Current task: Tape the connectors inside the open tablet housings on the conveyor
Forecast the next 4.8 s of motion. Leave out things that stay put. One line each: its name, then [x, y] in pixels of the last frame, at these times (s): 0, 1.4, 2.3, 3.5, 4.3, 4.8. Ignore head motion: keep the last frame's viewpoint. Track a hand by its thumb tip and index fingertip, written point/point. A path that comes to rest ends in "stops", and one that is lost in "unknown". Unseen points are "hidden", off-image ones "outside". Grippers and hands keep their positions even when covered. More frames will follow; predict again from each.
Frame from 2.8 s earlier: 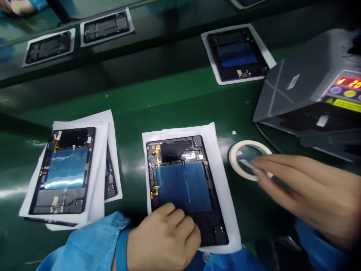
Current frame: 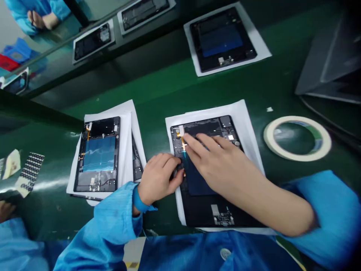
short white tape strip: hidden hidden [252, 130] [243, 135] stops
left hand: [183, 167]/[182, 164] [188, 157]/[189, 150] [235, 131]/[233, 134] [233, 129]/[227, 135] stops

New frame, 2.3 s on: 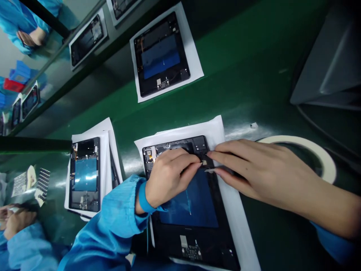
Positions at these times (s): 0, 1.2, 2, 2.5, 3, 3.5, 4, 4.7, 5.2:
short white tape strip: [210, 171] [204, 174] [202, 175] [203, 174] [203, 172] [204, 173] [206, 179] [203, 181] [204, 183]
right hand: [218, 166]/[210, 155] [211, 168]/[202, 158] [211, 169]/[204, 162] [211, 170]/[205, 161] [210, 167]/[203, 159] [211, 168]/[204, 157] [212, 172]/[204, 159] [209, 175]/[202, 160] [211, 177]/[204, 164]

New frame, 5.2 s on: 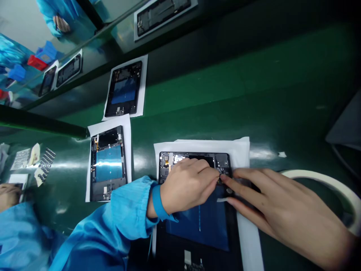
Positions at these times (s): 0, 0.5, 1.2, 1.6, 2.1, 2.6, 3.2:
short white tape strip: [222, 199] [221, 200] [224, 178] [225, 169] [226, 170] [223, 172] hidden
right hand: [232, 194]/[224, 179] [232, 194]/[224, 180] [234, 179]/[231, 172] [234, 172]/[230, 169] [232, 175]/[230, 171] [229, 176]/[229, 174] [230, 190]/[221, 176]

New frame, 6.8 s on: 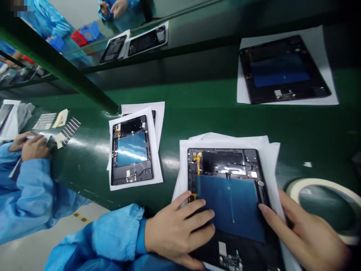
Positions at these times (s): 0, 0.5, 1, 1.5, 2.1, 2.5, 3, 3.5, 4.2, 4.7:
open black tablet housing on white sheet: [231, 209] [228, 190] stops
short white tape strip: hidden outside outside outside outside [314, 171] [304, 182] [291, 178] [280, 176] [266, 158]
left hand: outside/[210, 228] [200, 220]/[207, 211] [204, 228]/[209, 211] [200, 231]/[207, 211] [200, 235]/[206, 210] [228, 220]/[222, 201] [280, 183]/[272, 168] [259, 193]/[264, 175] [257, 186]/[261, 174] [257, 185]/[259, 176]

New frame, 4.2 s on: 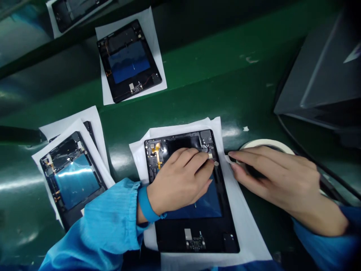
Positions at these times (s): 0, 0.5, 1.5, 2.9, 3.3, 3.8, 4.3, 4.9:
short white tape strip: [228, 159] [213, 144] [208, 149] [207, 149] [207, 148] [207, 148] [207, 148] hidden
right hand: [232, 161]/[228, 157] [216, 146]/[217, 143] [214, 152]/[213, 149] [212, 153]/[210, 151] [213, 153]/[209, 151] [213, 153]/[210, 150] [213, 153]/[209, 152] [214, 160]/[204, 145]

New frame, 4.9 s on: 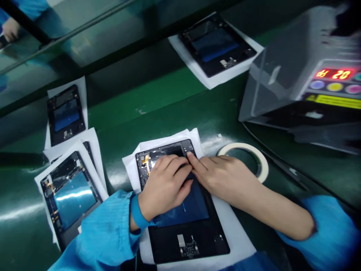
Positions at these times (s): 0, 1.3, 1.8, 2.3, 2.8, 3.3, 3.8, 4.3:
short white tape strip: [314, 115] hidden [190, 176] [193, 184] [195, 190] [194, 189] [146, 162] [148, 159]
left hand: [190, 179]/[193, 167] [192, 184]/[192, 171] [165, 204]/[169, 195] [188, 161]/[185, 163] [187, 156]/[185, 160] [147, 206]/[152, 205] [150, 215]/[155, 204] [152, 212]/[156, 201]

